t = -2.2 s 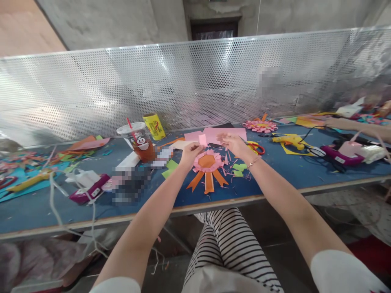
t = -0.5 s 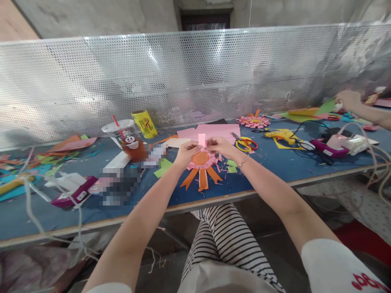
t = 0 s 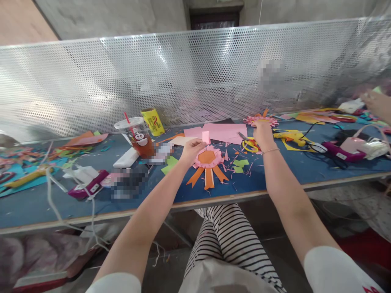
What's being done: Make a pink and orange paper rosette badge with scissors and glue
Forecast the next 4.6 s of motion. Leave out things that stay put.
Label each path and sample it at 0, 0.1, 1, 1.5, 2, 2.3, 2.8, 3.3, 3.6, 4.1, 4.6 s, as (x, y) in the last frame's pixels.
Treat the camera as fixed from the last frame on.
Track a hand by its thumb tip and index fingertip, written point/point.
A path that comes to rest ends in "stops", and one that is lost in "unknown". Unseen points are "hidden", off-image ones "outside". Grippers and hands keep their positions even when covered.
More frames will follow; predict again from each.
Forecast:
pink and orange paper rosette with ribbon tails: (208, 160) (208, 160) (208, 160) (208, 160) (211, 160) (211, 158) (209, 154) (209, 148) (212, 148) (208, 142) (208, 142)
small pink paper strip: (206, 138) (207, 138) (210, 139) (220, 142) (221, 143) (225, 132) (222, 135) hidden hidden hidden hidden
left hand: (207, 145)/(205, 144) (208, 145)/(206, 145) (210, 146)/(208, 146) (197, 148)/(192, 151) (204, 153)/(199, 144) (204, 152)/(203, 143) (200, 146)/(198, 137) (199, 148)/(203, 138) (205, 151)/(207, 143) (206, 149)/(210, 150) (204, 147)/(208, 148)
right hand: (253, 130)/(250, 129) (251, 133)/(251, 128) (211, 144)/(214, 142) (219, 144)/(220, 141) (220, 144)/(222, 138) (226, 136)/(227, 131) (225, 138)/(222, 133) (235, 128)/(232, 125) (228, 134)/(221, 132) (221, 140)/(216, 137) (218, 145)/(214, 146)

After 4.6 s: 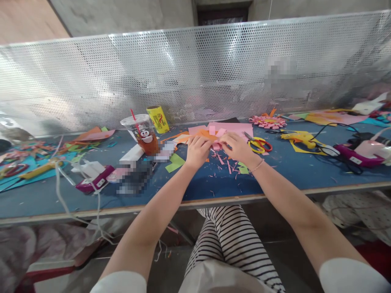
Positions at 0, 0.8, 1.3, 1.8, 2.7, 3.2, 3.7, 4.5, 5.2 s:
pink and orange paper rosette with ribbon tails: (214, 141) (219, 147) (218, 147) (219, 148) (216, 146) (216, 146) (214, 142) (211, 134) (212, 136)
right hand: (223, 144)/(219, 145) (226, 135)/(220, 135) (225, 136)/(220, 136) (226, 136)/(221, 136) (223, 138)/(224, 137) (221, 142)/(221, 134) (220, 153)/(216, 142) (224, 149)/(217, 149) (224, 146)/(216, 142)

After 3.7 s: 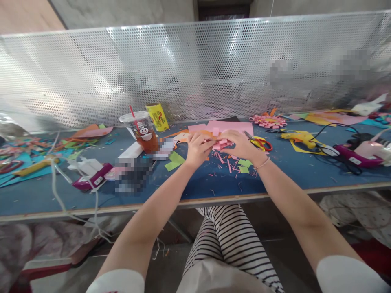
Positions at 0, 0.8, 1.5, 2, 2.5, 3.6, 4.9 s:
pink and orange paper rosette with ribbon tails: (215, 141) (212, 132) (214, 134) (214, 139) (212, 140) (218, 144) (211, 156)
left hand: (211, 144)/(216, 145) (210, 148)/(216, 148) (212, 147)/(217, 147) (208, 139)/(207, 136) (204, 137)/(199, 134) (202, 137)/(196, 135) (208, 142)/(208, 144)
right hand: (220, 151)/(217, 140) (224, 148)/(218, 147) (225, 145)/(217, 141) (224, 137)/(229, 119) (221, 138)/(224, 128) (228, 136)/(229, 136) (230, 160)/(232, 162)

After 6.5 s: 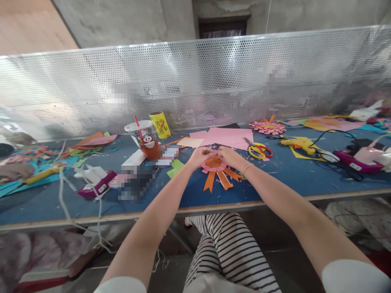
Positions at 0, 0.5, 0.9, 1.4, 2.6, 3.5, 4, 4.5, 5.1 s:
scissors with yellow and red handles: (258, 150) (258, 150) (258, 150) (258, 150) (258, 150) (262, 149) (247, 143) (242, 147) (251, 139)
left hand: (214, 156)/(215, 154) (212, 159)/(214, 155) (214, 158)/(214, 152) (214, 154)/(215, 148) (185, 141)/(187, 144) (196, 155)/(195, 152) (196, 157)/(196, 154) (197, 157)/(195, 154) (202, 146)/(203, 144)
right hand: (218, 157)/(216, 157) (226, 145)/(225, 147) (233, 147)/(228, 146) (218, 153)/(217, 153) (239, 152)/(236, 153) (261, 156)/(262, 156) (245, 145)/(250, 142) (242, 147)/(245, 144) (250, 141)/(250, 138)

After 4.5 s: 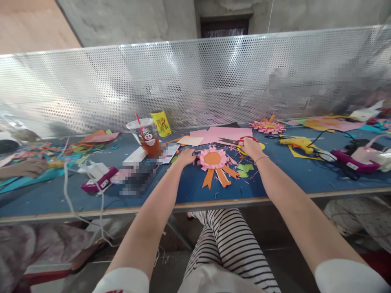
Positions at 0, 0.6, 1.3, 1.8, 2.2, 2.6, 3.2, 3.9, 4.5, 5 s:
scissors with yellow and red handles: (238, 144) (246, 139) (255, 138) (254, 140) (250, 129) (250, 129) (251, 129) (259, 126) (255, 129) (246, 137)
pink paper sheet: (199, 134) (201, 135) (203, 135) (206, 134) (191, 118) (207, 128) (218, 132) (227, 130) (219, 130) (203, 125)
pink paper sheet: (229, 135) (229, 134) (233, 134) (235, 134) stops
left hand: (197, 155)/(195, 152) (201, 144)/(202, 142) (203, 143)/(203, 142) (197, 136)/(197, 136) (172, 123)/(172, 124) (186, 132)/(184, 131) (202, 139)/(196, 134) (208, 143)/(208, 140) (209, 143)/(207, 140) (193, 139)/(190, 141)
right hand: (241, 146)/(244, 143) (249, 140)/(249, 137) (253, 141)/(260, 139) (251, 141)/(257, 139) (243, 136)/(248, 134) unknown

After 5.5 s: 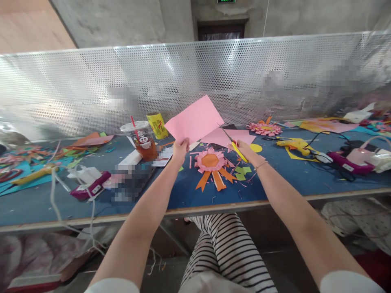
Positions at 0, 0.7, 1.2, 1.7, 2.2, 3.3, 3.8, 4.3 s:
pink paper sheet: (195, 121) (201, 122) (200, 121) (200, 121) (199, 122) (203, 124) (204, 124) (206, 126)
small pink paper offcut: hidden hidden (227, 124) (261, 159) stops
left hand: (189, 139)/(186, 143) (193, 140)/(191, 147) (193, 139)/(190, 145) (192, 139)/(189, 144) (191, 139)/(188, 142) (194, 140)/(191, 143) (196, 141)/(192, 143) (198, 142)/(194, 143)
right hand: (228, 147)/(234, 148) (228, 143)/(230, 147) (227, 143)/(233, 148) (226, 143)/(234, 149) (225, 143)/(233, 150) (226, 140)/(231, 150) stops

